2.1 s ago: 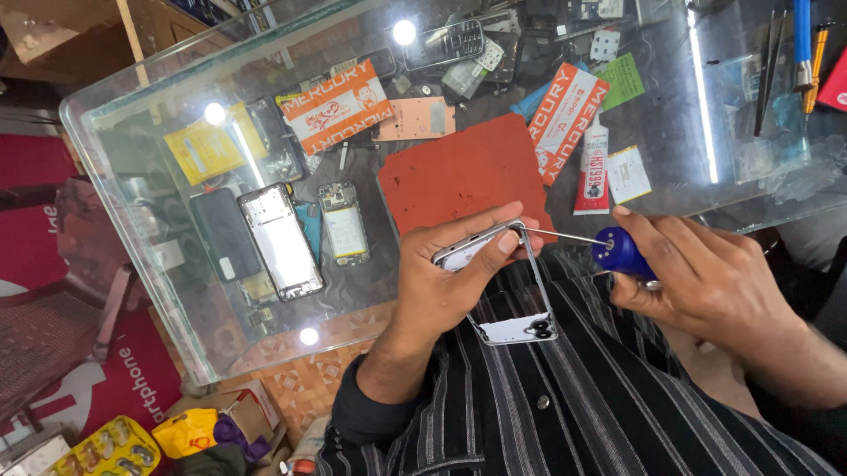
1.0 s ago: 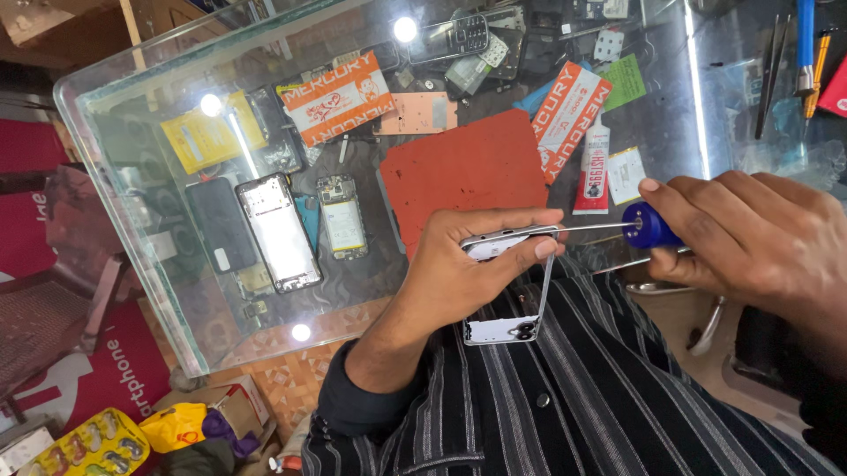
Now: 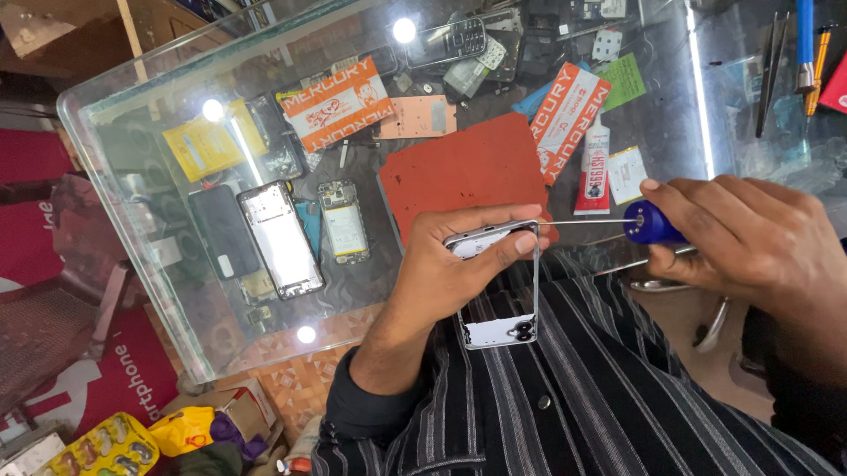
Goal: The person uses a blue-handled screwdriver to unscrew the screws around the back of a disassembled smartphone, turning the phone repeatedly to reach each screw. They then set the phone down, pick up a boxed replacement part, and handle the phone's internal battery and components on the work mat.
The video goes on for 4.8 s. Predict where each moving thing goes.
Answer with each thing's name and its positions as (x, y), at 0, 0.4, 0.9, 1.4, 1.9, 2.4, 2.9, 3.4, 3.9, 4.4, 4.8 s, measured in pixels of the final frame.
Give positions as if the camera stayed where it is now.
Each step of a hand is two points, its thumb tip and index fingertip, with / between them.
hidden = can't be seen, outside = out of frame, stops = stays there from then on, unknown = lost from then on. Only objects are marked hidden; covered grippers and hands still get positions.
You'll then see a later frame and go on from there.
blue-handled electric screwdriver: (651, 223) (604, 260) (598, 267) (597, 267) (601, 253) (609, 254) (615, 254) (635, 247) (628, 243) (633, 237) (652, 218)
phone back frame with camera lenses: (496, 286) (510, 266) (508, 254) (508, 255) (515, 262) (509, 267) (507, 269) (506, 268) (508, 266) (504, 270) (504, 249)
left hand: (530, 238)/(538, 208) (508, 222)/(504, 192) (498, 228)/(488, 193) (498, 230)/(488, 194) (511, 230)/(502, 189) (506, 222)/(502, 188) (511, 223)/(509, 195) (514, 224)/(511, 194) (514, 219)/(512, 187) (514, 221)/(516, 190) (506, 188)/(510, 170)
right hand: (649, 241)/(656, 183) (594, 275)/(608, 218) (586, 281)/(602, 222) (583, 283)/(601, 223) (587, 269)/(609, 212) (597, 265)/(612, 210) (601, 266)/(619, 211) (617, 258)/(644, 207) (619, 254)/(637, 200) (625, 253)/(642, 204) (688, 195)/(624, 159)

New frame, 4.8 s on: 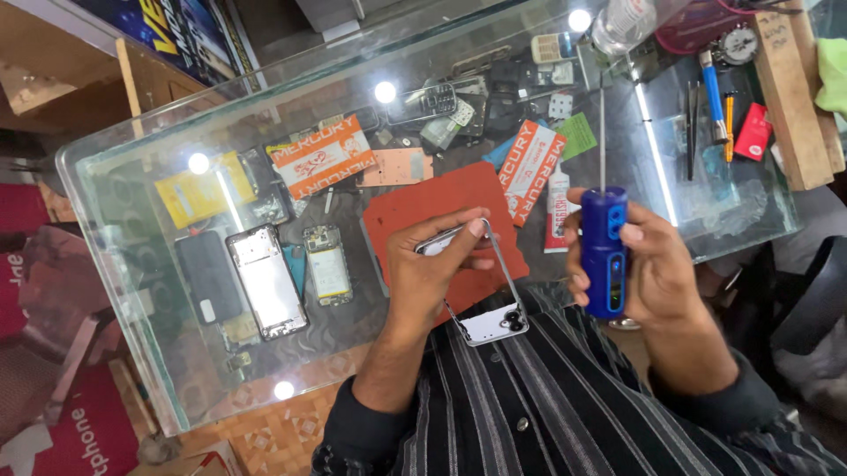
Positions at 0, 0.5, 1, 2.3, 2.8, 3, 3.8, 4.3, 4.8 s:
blue-handled electric screwdriver: (603, 249) (564, 249) (601, 228) (538, 296) stops
phone back frame with camera lenses: (476, 282) (489, 294) (505, 247) (376, 261) (388, 244) (384, 238) stops
left hand: (475, 226)/(479, 210) (471, 217)/(484, 248) (398, 230)/(460, 236) (459, 256)/(430, 213) (467, 265)/(451, 210) (461, 265)/(458, 216) (460, 258)/(464, 224) stops
right hand: (630, 228)/(577, 199) (534, 258)/(542, 214) (577, 216)/(593, 178) (531, 312)/(536, 263) stops

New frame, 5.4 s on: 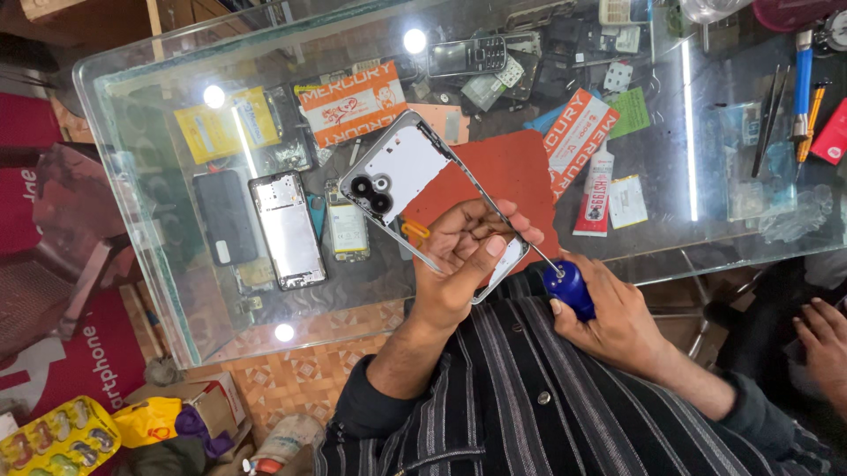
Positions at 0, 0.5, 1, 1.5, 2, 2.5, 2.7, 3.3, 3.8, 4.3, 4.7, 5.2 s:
blue-handled electric screwdriver: (566, 287) (583, 256) (526, 245) (405, 242) (192, 333) (125, 321) (91, 303) outside outside outside outside outside
phone back frame with camera lenses: (433, 205) (381, 225) (348, 236) stops
left hand: (500, 241)/(508, 207) (400, 235)/(388, 203) (375, 224)/(334, 200) (323, 268)/(319, 226) (76, 354)/(86, 336) (8, 319)/(19, 306) outside outside outside outside outside outside
right hand: (556, 299)/(567, 251) (566, 272)/(577, 221) (486, 267)/(493, 223) (364, 295)/(320, 235) (229, 286)/(223, 262) (45, 252)/(60, 232) outside unknown

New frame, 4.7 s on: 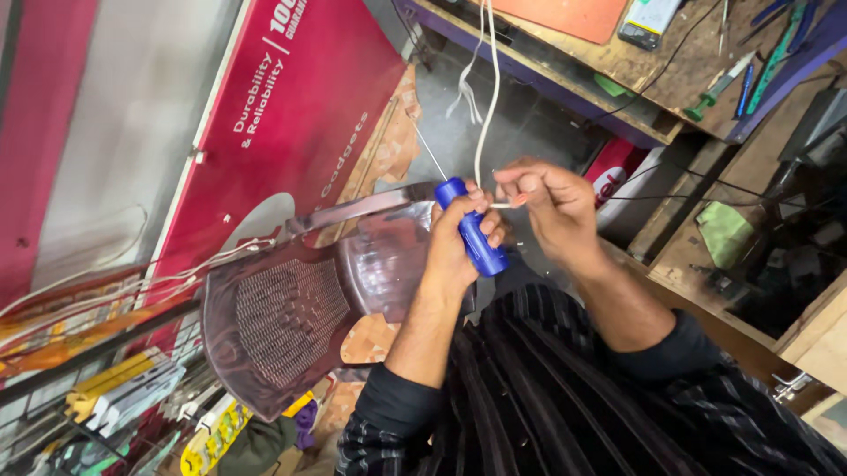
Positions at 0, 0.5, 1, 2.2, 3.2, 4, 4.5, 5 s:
blue-handled electric screwdriver: (468, 225) (423, 197) (417, 193) (590, 28) (590, 28) hidden hidden hidden
white charging cable: (487, 122) (521, 128) (521, 130) (521, 70) (521, 70) hidden hidden hidden
left hand: (473, 190)/(472, 186) (392, 154)/(402, 159) (402, 158)/(399, 156) (414, 320)/(406, 324) outside outside outside outside
right hand: (520, 166)/(498, 164) (466, 232)/(470, 221) (473, 237)/(480, 229) (564, 104)/(567, 104) outside outside outside outside

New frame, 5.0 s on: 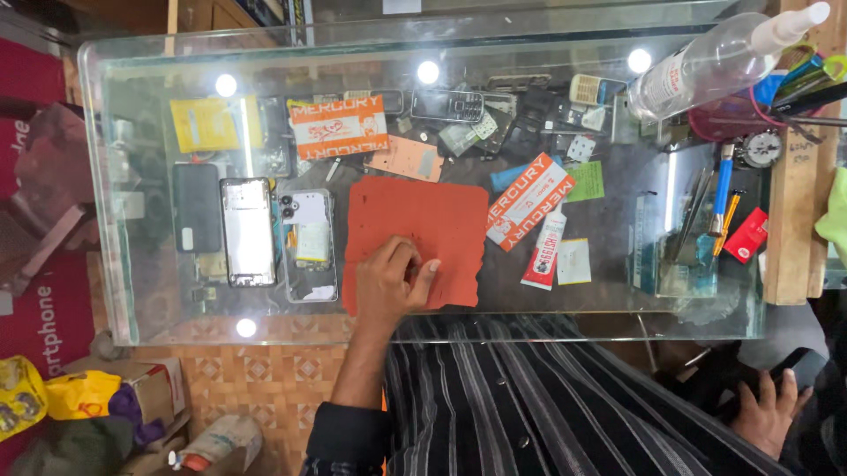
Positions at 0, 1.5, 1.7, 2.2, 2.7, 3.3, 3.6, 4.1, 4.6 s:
yellow replacement part package: hidden (486, 201) (494, 186) (494, 186) (494, 186) (525, 196) (598, 175) (658, 181) (658, 181)
white Crown sleeve: hidden (386, 203) (374, 211) (327, 241) (406, 240) (424, 234) stops
green-backed replacement screen: hidden (444, 248) (457, 239) (513, 202) (503, 208) (421, 240) (409, 250) (414, 258) (417, 252)
left hand: (435, 259)/(412, 267) (399, 228)/(395, 200) (385, 234)/(382, 203) (327, 245)/(321, 216) (398, 271)/(411, 257) (408, 241)/(413, 240) (395, 247)/(392, 234) (411, 252)/(400, 239) (372, 339)/(361, 353)
right hand: (731, 372)/(732, 350) (522, 206)/(540, 180) (485, 237)/(486, 225) (595, 199)/(587, 196) (568, 203)/(578, 187) (480, 259)/(496, 238) (585, 221)/(610, 190) (525, 264)/(533, 248) (430, 296)/(444, 242)

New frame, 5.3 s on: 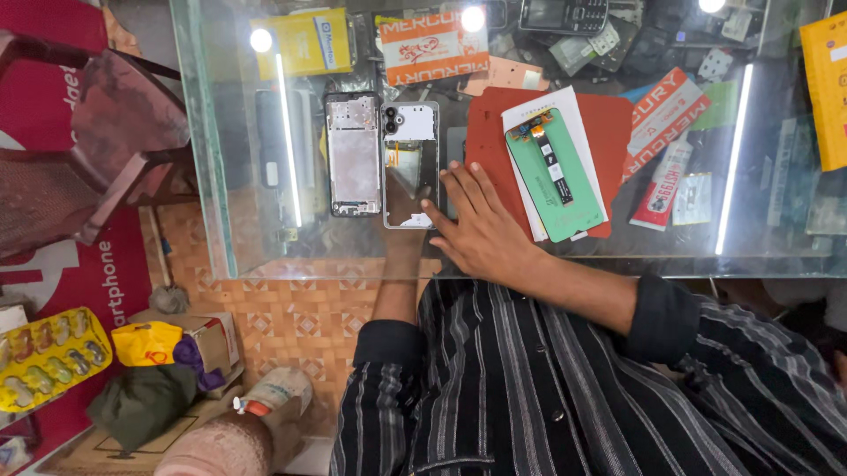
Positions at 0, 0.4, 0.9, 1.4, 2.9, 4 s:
phone back frame with camera lenses: (410, 165) (409, 144) (346, 145) stops
white Crown sleeve: (553, 161) (553, 161) (553, 161) (556, 161) (738, 91) (696, 121)
green-backed replacement screen: (555, 173) (555, 173) (555, 173) (560, 171) (745, 102) (701, 130)
opened phone with exposed battery: (402, 165) (407, 169) (416, 225) (414, 346) (534, 143) (579, 168)
left hand: (438, 176)/(378, 145) (434, 180)/(380, 150) (441, 244)/(398, 221) (413, 381)/(385, 326) (532, 182)/(494, 131) (552, 197)/(546, 152)
right hand: (436, 242)/(428, 200) (431, 226)/(429, 196) (425, 214)/(438, 163) (552, 218)/(607, 156) (691, 157)/(782, 100) (588, 171)/(594, 155)

